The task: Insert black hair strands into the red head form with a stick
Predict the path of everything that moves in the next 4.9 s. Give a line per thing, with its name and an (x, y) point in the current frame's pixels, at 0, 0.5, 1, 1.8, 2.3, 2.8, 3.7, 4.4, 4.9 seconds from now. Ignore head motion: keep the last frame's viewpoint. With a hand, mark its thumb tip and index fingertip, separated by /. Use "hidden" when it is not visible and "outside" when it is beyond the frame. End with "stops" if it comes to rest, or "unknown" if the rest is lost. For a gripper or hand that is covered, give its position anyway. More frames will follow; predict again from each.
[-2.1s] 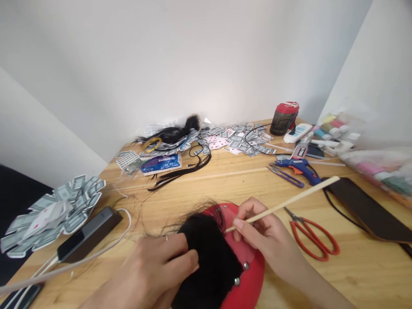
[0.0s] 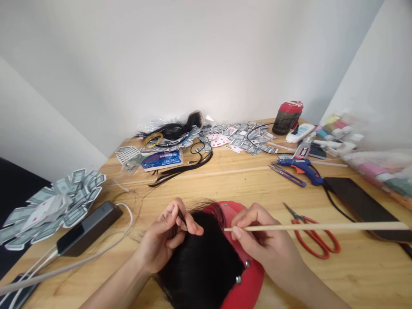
long wooden stick: (317, 227) (301, 216) (292, 208) (313, 223) (285, 230) (269, 228) (298, 225) (284, 206) (279, 203)
right hand: (234, 225)/(240, 235) (235, 222)/(243, 232) (237, 217)/(244, 236) (239, 223)/(240, 236) (238, 227)/(239, 237) (235, 226)/(236, 232) (235, 226)/(236, 236) (236, 218)/(241, 234) (236, 217)/(244, 233)

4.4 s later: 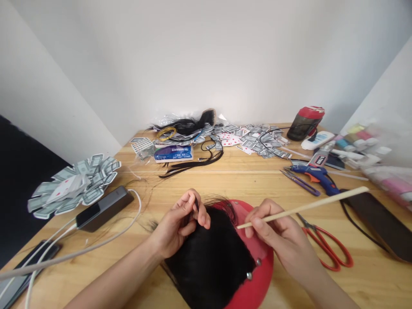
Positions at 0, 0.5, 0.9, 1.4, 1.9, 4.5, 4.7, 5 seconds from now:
long wooden stick: (303, 208) (298, 204) (306, 204) (324, 206) (366, 255) hidden (317, 296) (290, 254)
thin bundle of black hair strands: (196, 204) (198, 209) (200, 211) (168, 174) (116, 172) (205, 206) (204, 204) (197, 200)
left hand: (199, 197)/(194, 208) (199, 199)/(196, 211) (202, 202)/(197, 215) (167, 166)/(164, 176) (114, 153)/(118, 162) (203, 203)/(210, 217) (199, 204)/(209, 216) (196, 201)/(205, 206)
right hand: (251, 213)/(253, 230) (251, 213)/(256, 230) (253, 210)/(259, 230) (266, 199)/(273, 213) (303, 208)/(289, 208) unknown

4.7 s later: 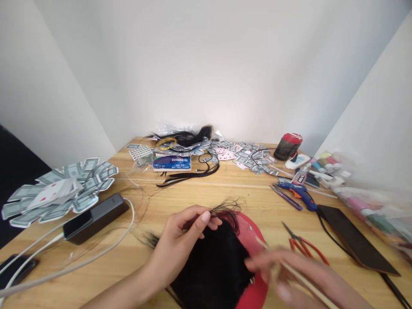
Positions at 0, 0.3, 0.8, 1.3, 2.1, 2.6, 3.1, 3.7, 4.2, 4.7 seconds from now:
long wooden stick: (310, 286) (290, 251) (306, 214) (276, 195) (236, 239) (245, 258) (296, 196) (240, 242) (272, 233) (224, 248)
thin bundle of black hair strands: (214, 212) (209, 208) (206, 189) (163, 175) (198, 203) (196, 205) (166, 174) (192, 192) (200, 197) (193, 192)
left hand: (211, 212)/(218, 223) (208, 209)/(214, 214) (188, 186)/(183, 199) (155, 163)/(161, 163) (196, 201)/(198, 215) (194, 203)/(193, 218) (149, 169)/(150, 188) (196, 194)/(198, 210) (199, 199)/(206, 224) (199, 207)/(200, 223)
right hand: (256, 250)/(245, 234) (214, 201)/(211, 207) (230, 190)/(237, 197) (237, 178)/(243, 187) (206, 195)/(207, 203) (198, 209)/(196, 214) (242, 178)/(245, 188) (197, 212)/(191, 219) (216, 187)/(215, 193) (202, 221)/(185, 208)

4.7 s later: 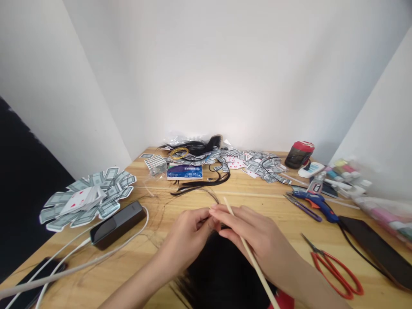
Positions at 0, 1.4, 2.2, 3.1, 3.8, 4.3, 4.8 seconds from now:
long wooden stick: (252, 255) (266, 257) (258, 266) (369, 253) (318, 270) (318, 271) (324, 273)
thin bundle of black hair strands: (214, 200) (221, 221) hidden hidden hidden hidden hidden
left hand: (221, 215)/(221, 231) (222, 212)/(227, 219) (222, 220)/(227, 206) (252, 269)/(263, 272) (256, 288)/(262, 286) (256, 284)/(265, 284) (265, 264)/(265, 272)
right hand: (226, 228)/(210, 215) (225, 217)/(222, 221) (228, 227)/(224, 233) (283, 228)/(269, 228) (278, 249)/(284, 254) stops

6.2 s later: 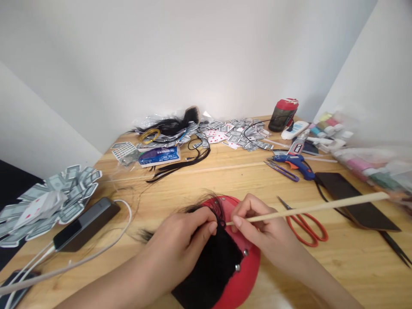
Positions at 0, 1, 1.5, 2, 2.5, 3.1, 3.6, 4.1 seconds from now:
long wooden stick: (307, 209) (282, 196) (277, 195) (289, 203) (303, 212) (308, 245) (299, 210) (306, 216)
thin bundle of black hair strands: (216, 227) hidden hidden (209, 230) (208, 227) (208, 226) (205, 220) (202, 215)
left hand: (211, 223)/(213, 239) (202, 234)/(210, 241) (194, 240)/(205, 258) (207, 225)/(217, 237) (204, 222)/(213, 234) (204, 220)/(213, 232) (202, 213)/(205, 227) (199, 208)/(196, 224)
right hand: (231, 213)/(239, 225) (231, 207)/(238, 217) (232, 206)/(238, 216) (233, 212)/(242, 220) (234, 216)/(243, 225) (235, 223)/(244, 235) (235, 215)/(246, 223) (231, 214)/(241, 227)

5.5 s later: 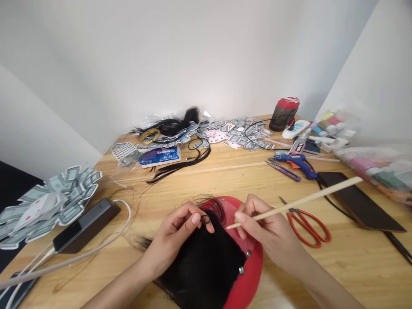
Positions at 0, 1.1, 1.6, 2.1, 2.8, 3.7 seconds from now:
long wooden stick: (294, 203) (295, 200) (303, 206) (307, 211) (312, 218) (309, 215)
thin bundle of black hair strands: (205, 219) (141, 173) hidden hidden hidden hidden
left hand: (202, 212)/(205, 227) (142, 171)/(143, 182) (206, 249)/(210, 253) (211, 250)/(213, 251) (206, 250)/(213, 249) (206, 251)/(213, 251)

